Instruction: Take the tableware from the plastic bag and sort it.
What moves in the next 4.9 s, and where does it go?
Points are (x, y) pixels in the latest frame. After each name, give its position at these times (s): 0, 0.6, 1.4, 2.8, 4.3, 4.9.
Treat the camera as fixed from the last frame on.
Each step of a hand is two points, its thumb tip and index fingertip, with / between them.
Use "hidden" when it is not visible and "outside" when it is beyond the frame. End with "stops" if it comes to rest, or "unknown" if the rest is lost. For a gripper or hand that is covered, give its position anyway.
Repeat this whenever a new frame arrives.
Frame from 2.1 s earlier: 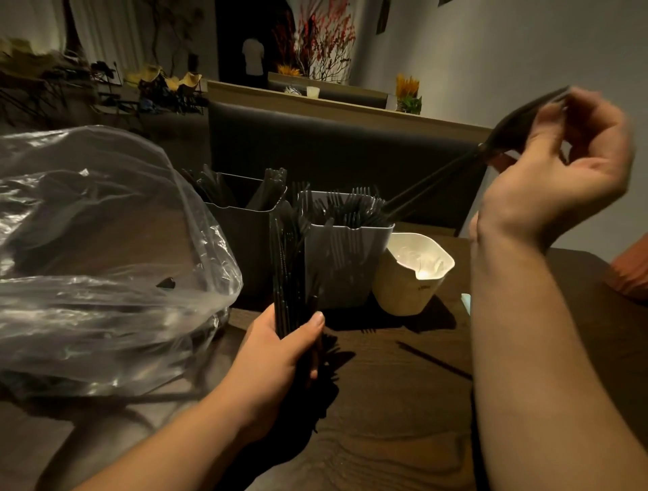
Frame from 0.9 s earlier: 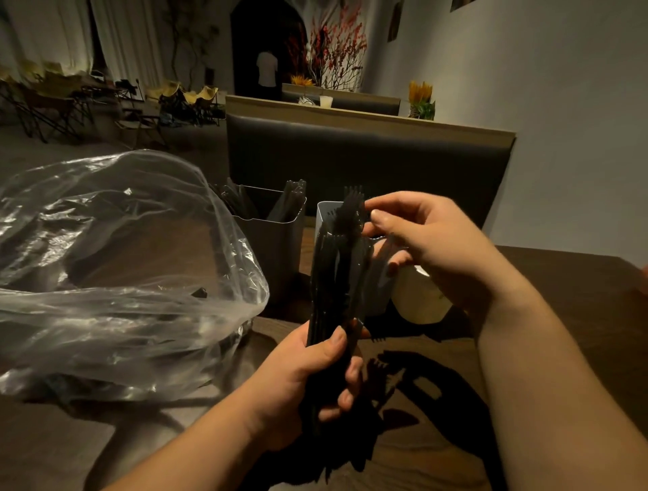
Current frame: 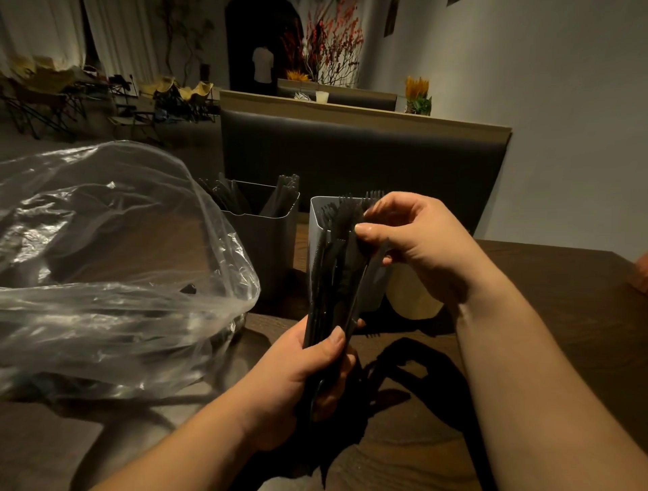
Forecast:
small bunch of black cutlery: (329, 309) (337, 325) (299, 306) (300, 299) (223, 267) (231, 275)
few black plastic forks: (349, 263) (356, 274) (430, 174) hidden hidden hidden
black plastic knife: hidden hidden hidden (310, 243) (293, 149) hidden
left hand: (355, 337)/(363, 330) (359, 355)/(367, 344) (330, 307)/(330, 305) (331, 311)/(322, 306) (249, 269)/(250, 258) (265, 270)/(258, 249)
right hand: (356, 227)/(359, 220) (374, 220)/(353, 219) (508, 132)/(508, 119) (333, 227)/(319, 232) (323, 76)/(333, 52) (284, 182)/(273, 153)

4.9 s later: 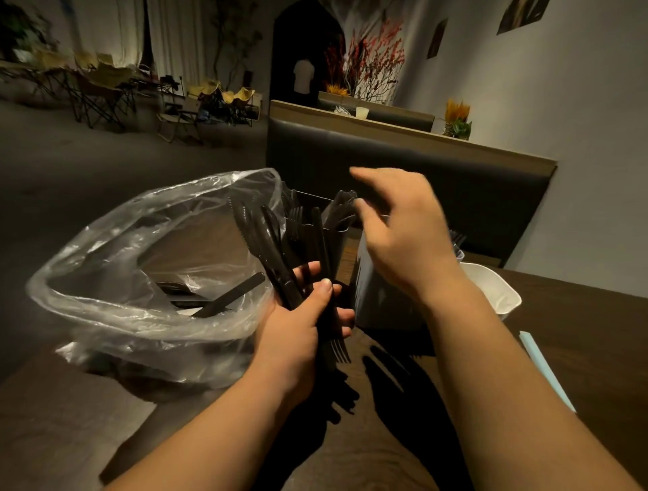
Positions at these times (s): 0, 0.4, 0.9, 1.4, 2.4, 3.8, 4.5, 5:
small bunch of black cutlery: (296, 281) (300, 289) (320, 294) (323, 296) (339, 305) (347, 315) (345, 315) (340, 309)
few black plastic forks: hidden (337, 282) (446, 192) (445, 209) (459, 242) (548, 206) (474, 232) hidden
left hand: (328, 281)/(323, 260) (334, 289)/(335, 271) (353, 298)/(347, 290) (357, 300)/(351, 295) (372, 317)/(370, 325) (379, 321)/(380, 307) (379, 327)/(382, 306) (382, 325)/(382, 301)
right hand: (356, 201)/(347, 172) (357, 333)/(366, 306) (457, 193)/(447, 173) (452, 208)/(442, 187) (515, 182)/(508, 178) (624, 188)/(640, 172) (504, 209)/(512, 183) (450, 197)/(434, 235)

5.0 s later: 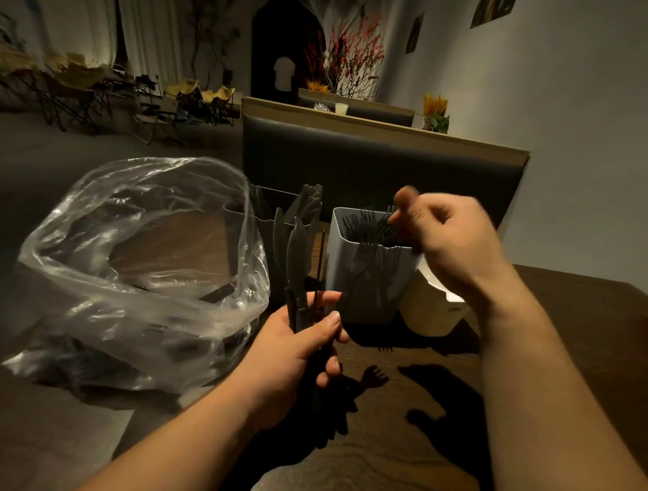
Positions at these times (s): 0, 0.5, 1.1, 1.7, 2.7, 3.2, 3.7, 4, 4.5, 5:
few black plastic forks: hidden (406, 241) (402, 253) (349, 287) (409, 234) (469, 202) (442, 215) (462, 203) (456, 205) (400, 226)
left hand: (342, 318)/(345, 293) (345, 313)/(358, 308) (331, 302)/(342, 282) (328, 305)/(328, 292) (317, 302)/(328, 303) (328, 306)/(338, 297) (325, 300)/(342, 316) (325, 304)/(337, 320) (326, 301)/(342, 316) (329, 302)/(337, 300)
right hand: (400, 185)/(392, 225) (404, 201)/(389, 183) (384, 216)/(381, 234) (346, 274)/(322, 270) (450, 188)/(441, 174) (512, 169)/(523, 150) (481, 184)/(492, 157) (519, 171)/(530, 140) (492, 186)/(492, 150) (401, 227)/(396, 213)

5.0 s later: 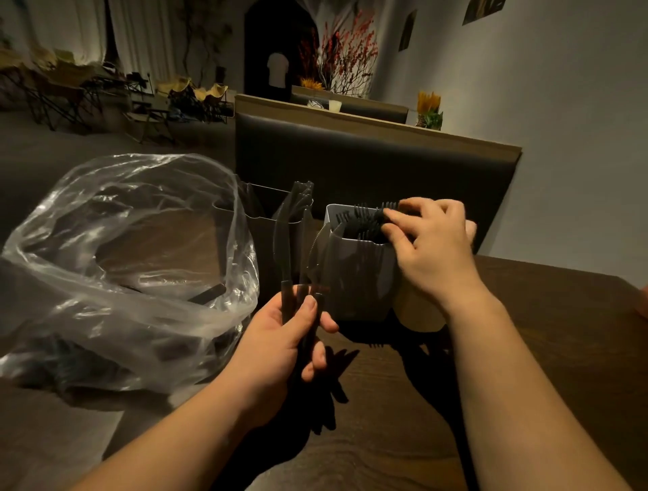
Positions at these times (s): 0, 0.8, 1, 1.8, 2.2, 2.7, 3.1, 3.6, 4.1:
clear plastic bag: (132, 278) (132, 278) (132, 278) (132, 278) (132, 278) (132, 278) (138, 304) (108, 302) (89, 306)
small bunch of black cutlery: (298, 296) (314, 298) (313, 296) (342, 162) (289, 188) hidden hidden hidden hidden
left hand: (318, 299)/(327, 297) (308, 288)/(333, 325) (308, 286)/(328, 338) (278, 281)/(298, 307) (296, 285)/(307, 313) (285, 258)/(292, 305) (139, 353)/(104, 356) (54, 468)/(51, 414) (5, 402)/outside
right hand: (391, 223)/(386, 210) (324, 244)/(309, 247) (327, 243)/(313, 240) (386, 117)/(383, 107) (305, 166)/(310, 116) (268, 198)/(268, 175) (195, 329)/(199, 285) (169, 331)/(161, 283) (100, 339)/(114, 329)

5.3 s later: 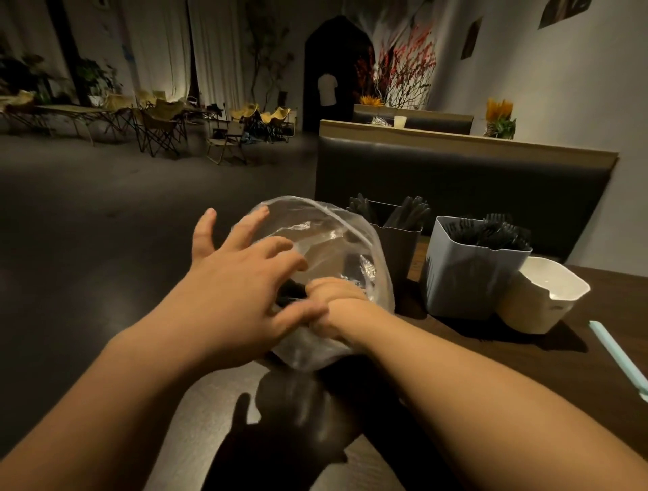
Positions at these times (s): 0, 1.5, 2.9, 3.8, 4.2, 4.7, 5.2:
clear plastic bag: (319, 273) (303, 311) (293, 314) stops
large bunch of black cutlery: (294, 291) (346, 246) (549, 249) (540, 314) (552, 314) (616, 309) outside
small clear plastic spoons: hidden hidden (517, 238) (504, 318) (508, 322) (519, 275) (575, 276)
left hand: (335, 304)/(317, 259) (277, 257)/(264, 255) (442, 361)/(444, 326) (515, 300)/(520, 305) (501, 286)/(506, 292) (509, 249)/(512, 250) (581, 256)/(582, 258)
right hand: (306, 322)/(310, 304) (344, 297)/(326, 275) (519, 227)/(497, 229) (500, 322)/(489, 321) (516, 312)/(498, 318) (568, 285)/(568, 298) (616, 287)/(619, 297)

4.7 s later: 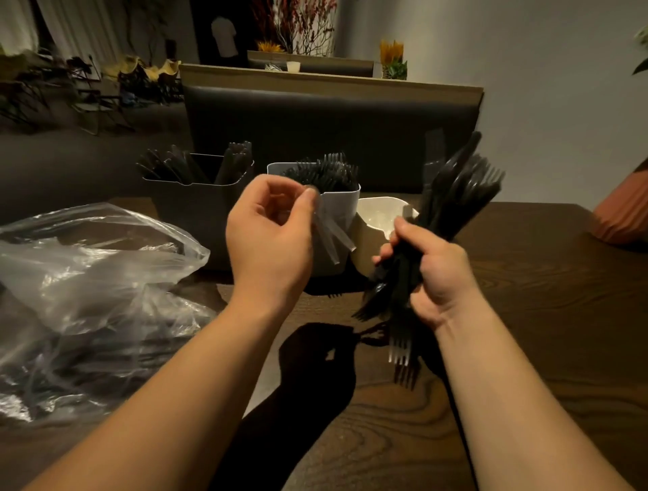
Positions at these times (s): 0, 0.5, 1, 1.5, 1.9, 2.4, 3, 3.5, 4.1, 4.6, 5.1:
large bunch of black cutlery: (425, 241) (472, 231) (472, 229) (436, 237) (364, 252) (326, 254) (287, 272) (267, 266) (255, 271) (251, 254) (237, 252)
small clear plastic spoons: (322, 221) (397, 212) hidden hidden hidden hidden hidden hidden hidden hidden hidden
left hand: (308, 190)/(307, 191) (402, 189)/(400, 191) (391, 223)/(394, 212) (403, 318)/(370, 229) (256, 254)/(295, 269) (272, 248)/(313, 260) (316, 263)/(331, 261) (289, 249)/(302, 261) (277, 246)/(289, 257) (287, 249)/(280, 247) (273, 243)/(291, 252)
right hand: (384, 223)/(384, 237) (436, 216)/(436, 227) (450, 208)/(448, 219) (419, 205)/(416, 222) (314, 238)/(321, 236) (275, 254)/(270, 261) (299, 280)/(308, 251) (278, 287)/(280, 244) (267, 274)/(280, 219) (324, 266)/(286, 275) (307, 257)/(262, 263)

